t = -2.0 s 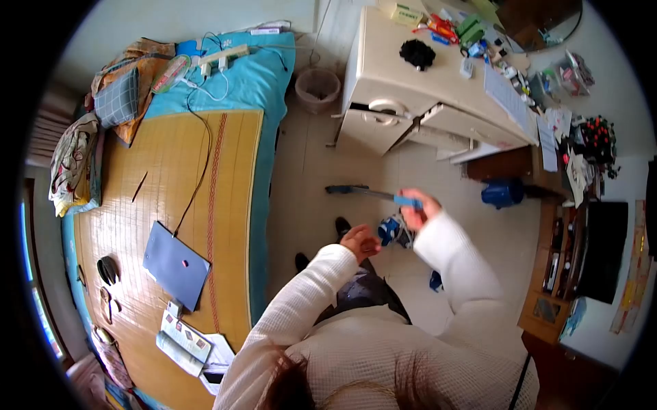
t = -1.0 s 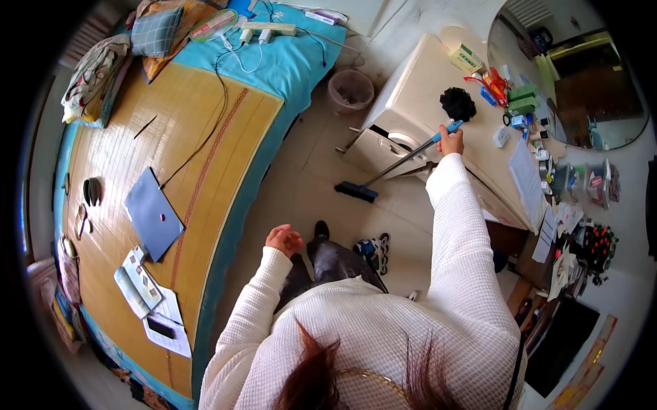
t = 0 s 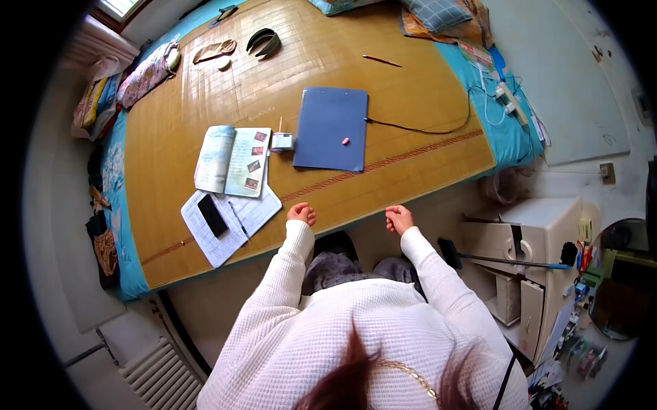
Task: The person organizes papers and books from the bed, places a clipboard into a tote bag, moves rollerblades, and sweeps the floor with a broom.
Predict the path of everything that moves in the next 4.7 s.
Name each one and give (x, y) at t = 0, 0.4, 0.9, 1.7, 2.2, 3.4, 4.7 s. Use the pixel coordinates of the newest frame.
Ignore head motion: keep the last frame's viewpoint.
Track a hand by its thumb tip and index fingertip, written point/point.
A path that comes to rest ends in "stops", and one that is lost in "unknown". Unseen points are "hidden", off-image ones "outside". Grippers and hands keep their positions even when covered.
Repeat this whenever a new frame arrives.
orange and brown notebook: (233, 161) (233, 161) (238, 163) (248, 157) (263, 168) (288, 160) (288, 160)
white printed workbook: (224, 225) (224, 225) (224, 225) (224, 225) (224, 225) (220, 208) (238, 190)
white and pink pencil sharpener with pencil: (282, 141) (282, 141) (287, 140) (327, 143) stops
black and clear pen: (238, 219) (238, 219) (238, 219) (238, 219) (238, 219) (249, 195) (280, 176)
left hand: (307, 206)/(306, 203) (283, 170)/(277, 169) (212, 179)/(212, 185) (224, 183)/(220, 176) (234, 200)/(237, 200) (203, 235)/(189, 243) (240, 216)/(221, 201)
right hand: (387, 211)/(387, 209) (341, 149)/(344, 140) (289, 140)/(286, 123) (261, 155)/(269, 161) (261, 166)/(267, 163) (240, 196)/(241, 196) (269, 189)/(277, 178)

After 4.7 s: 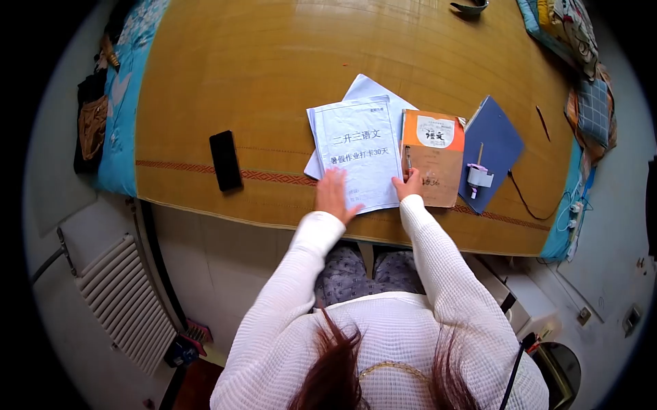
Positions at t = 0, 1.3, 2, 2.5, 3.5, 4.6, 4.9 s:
orange and brown notebook: (433, 158) (433, 158) (433, 158) (433, 158) (430, 161) (377, 150) (381, 142)
white printed workbook: (357, 156) (319, 164) (321, 164) (321, 164) (358, 156) (399, 106) (405, 102)
white paper booklet: (368, 90) (368, 90) (368, 90) (368, 90) (368, 90) (346, 112) (352, 102)
black and clear pen: (408, 164) (379, 187) (379, 186) (380, 188) hidden (427, 160) (379, 129)
left hand: (359, 204)/(344, 172) (265, 201)/(266, 206) (265, 206)/(266, 205) (266, 206)/(266, 205) (342, 180)/(337, 176) (347, 152)/(338, 140) (352, 143)/(327, 128)
right hand: (395, 178)/(410, 171) (388, 197)/(386, 188) (384, 196)/(386, 192) (385, 199)/(386, 194) (442, 191)/(445, 186) (412, 161)/(421, 162) (379, 133)/(384, 130)

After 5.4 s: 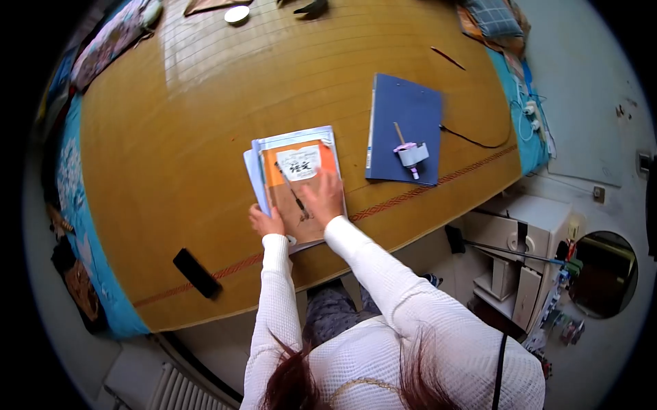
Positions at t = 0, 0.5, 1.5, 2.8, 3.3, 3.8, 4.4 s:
white and pink pencil sharpener with pencil: (412, 155) (406, 153) (292, 216) (313, 223) stops
small pink eraser: hidden (429, 148) (421, 151) (326, 189) stops
dark wide headband: (310, 7) (310, 7) (310, 7) (310, 7) (310, 7) outside (294, 3)
left hand: (279, 205)/(262, 203) (316, 188)/(294, 179) (301, 212)/(293, 214) (239, 181)/(228, 187) (226, 162)/(222, 163) stops
right hand: (309, 187)/(320, 170) (408, 149)/(408, 141) (419, 155)/(429, 148) (359, 139)/(358, 123) (315, 16)/(306, 1) (267, 3)/(269, 1) (271, 19)/(255, 7)

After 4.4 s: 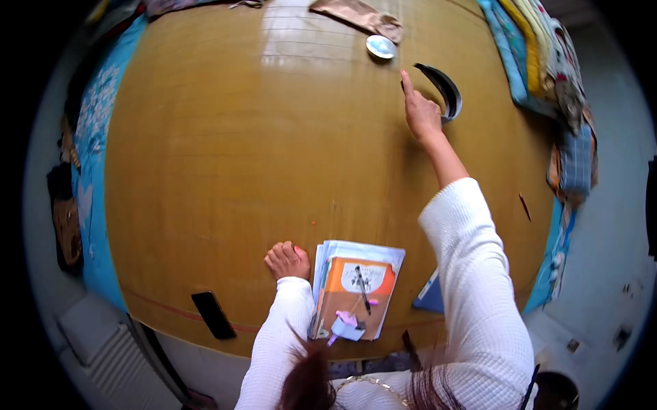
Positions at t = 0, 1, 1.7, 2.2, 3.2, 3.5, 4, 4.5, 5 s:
orange and brown notebook: (352, 297) (358, 293) (361, 306) (360, 314) (400, 371) outside outside outside outside
white printed workbook: (363, 252) (367, 249) (368, 260) (362, 269) (457, 353) outside outside outside outside
white paper booklet: (319, 272) (318, 268) (321, 291) (320, 299) hidden hidden hidden hidden hidden
dark wide headband: (441, 90) (458, 320) (423, 322) (425, 324) (437, 401) outside outside outside outside
left hand: (297, 249)/(291, 245) (337, 300)/(324, 296) (340, 320)/(331, 308) (343, 339)/(339, 317) (366, 389)/(376, 372) outside outside outside outside
right hand: (416, 103)/(408, 75) (448, 307)/(457, 306) (386, 320)/(399, 310) (391, 321)/(405, 312) (427, 405)/(438, 397) outside outside outside outside

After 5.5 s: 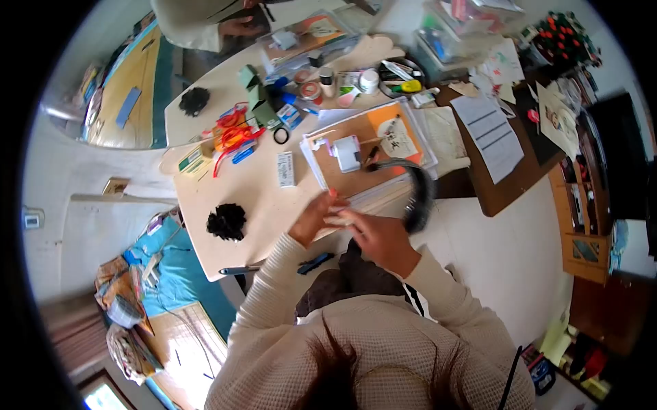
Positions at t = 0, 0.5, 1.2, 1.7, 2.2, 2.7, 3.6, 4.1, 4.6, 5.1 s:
black and clear pen: (381, 141) (381, 141) (390, 139) (355, 213) (348, 257) (385, 232) (421, 188) (427, 174) (489, 200) (516, 250)
dark wide headband: (411, 190) (252, 177) (255, 183) stops
left hand: (330, 191)/(343, 198) (262, 186)/(268, 178) (285, 229)/(280, 224) (326, 269)/(328, 250) (336, 313)/(347, 302) (395, 245)/(403, 237) (444, 161)/(450, 162) (473, 151)/(479, 154) (547, 217)/(545, 215) (566, 264)/(564, 261)
right hand: (360, 223)/(356, 201) (320, 192)/(310, 183) (398, 146)/(397, 140) (356, 262)/(351, 260) (367, 337)/(354, 329) (436, 281)/(427, 269) (492, 196)/(481, 193) (499, 197)/(490, 194) (559, 239)/(555, 234) (576, 264)/(573, 262)

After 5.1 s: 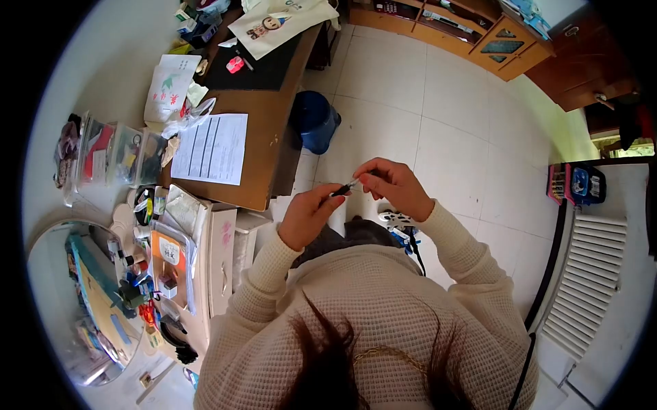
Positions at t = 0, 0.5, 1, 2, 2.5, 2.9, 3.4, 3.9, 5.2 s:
black and clear pen: (344, 190) (347, 122) (318, 13) outside hidden hidden hidden hidden hidden
cream tote bag with cartoon print: (279, 23) (279, 23) (279, 23) (280, 12) (274, 10) (274, 26) (274, 21) (280, 25) (279, 28)
left hand: (341, 201)/(343, 194) (345, 128)/(347, 131) (303, 25)/(303, 28) outside outside outside outside (304, 16)/(296, 21) (351, 113)/(348, 120)
right hand: (366, 177)/(361, 177) (352, 108)/(354, 115) (325, 1)/(328, 7) outside (283, 3)/(276, 6) (301, 10)/(292, 10) outside (309, 10)/(308, 15) (274, 16)/(272, 16)

